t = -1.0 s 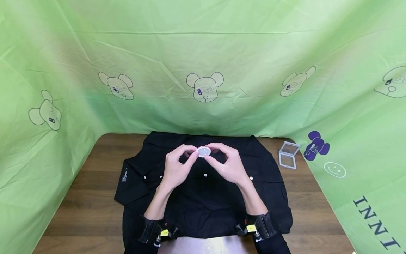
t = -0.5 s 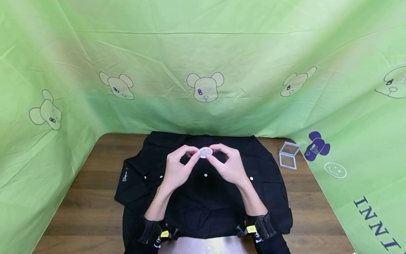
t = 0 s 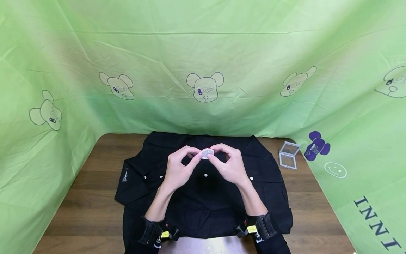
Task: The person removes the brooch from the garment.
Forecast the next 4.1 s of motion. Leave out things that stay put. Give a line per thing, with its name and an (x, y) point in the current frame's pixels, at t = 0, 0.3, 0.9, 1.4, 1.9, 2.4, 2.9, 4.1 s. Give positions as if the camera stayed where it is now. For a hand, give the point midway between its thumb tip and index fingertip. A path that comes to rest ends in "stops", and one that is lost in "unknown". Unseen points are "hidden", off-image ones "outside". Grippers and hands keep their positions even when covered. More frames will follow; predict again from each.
round red and white brooch: (207, 153) (207, 153) (207, 154) (206, 153) (204, 154) (205, 156) (208, 161) (220, 161)
left hand: (205, 155) (205, 155) (205, 155) (204, 155) (202, 154) (204, 157) (209, 160) (215, 162)
right hand: (212, 154) (212, 154) (212, 154) (212, 155) (214, 156) (213, 158) (215, 162) (225, 165)

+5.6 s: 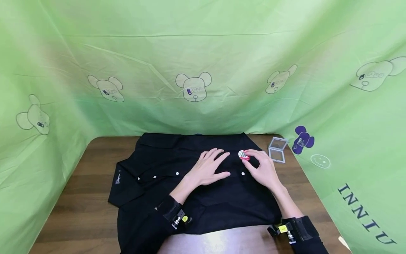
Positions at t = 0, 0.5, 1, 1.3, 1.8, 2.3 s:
round red and white brooch: (244, 155) (258, 155) (270, 152) (275, 152) stops
left hand: (234, 164) (247, 165) (258, 166) (261, 167) (257, 167) (254, 167)
right hand: (249, 159) (263, 157) (276, 154) (281, 153) stops

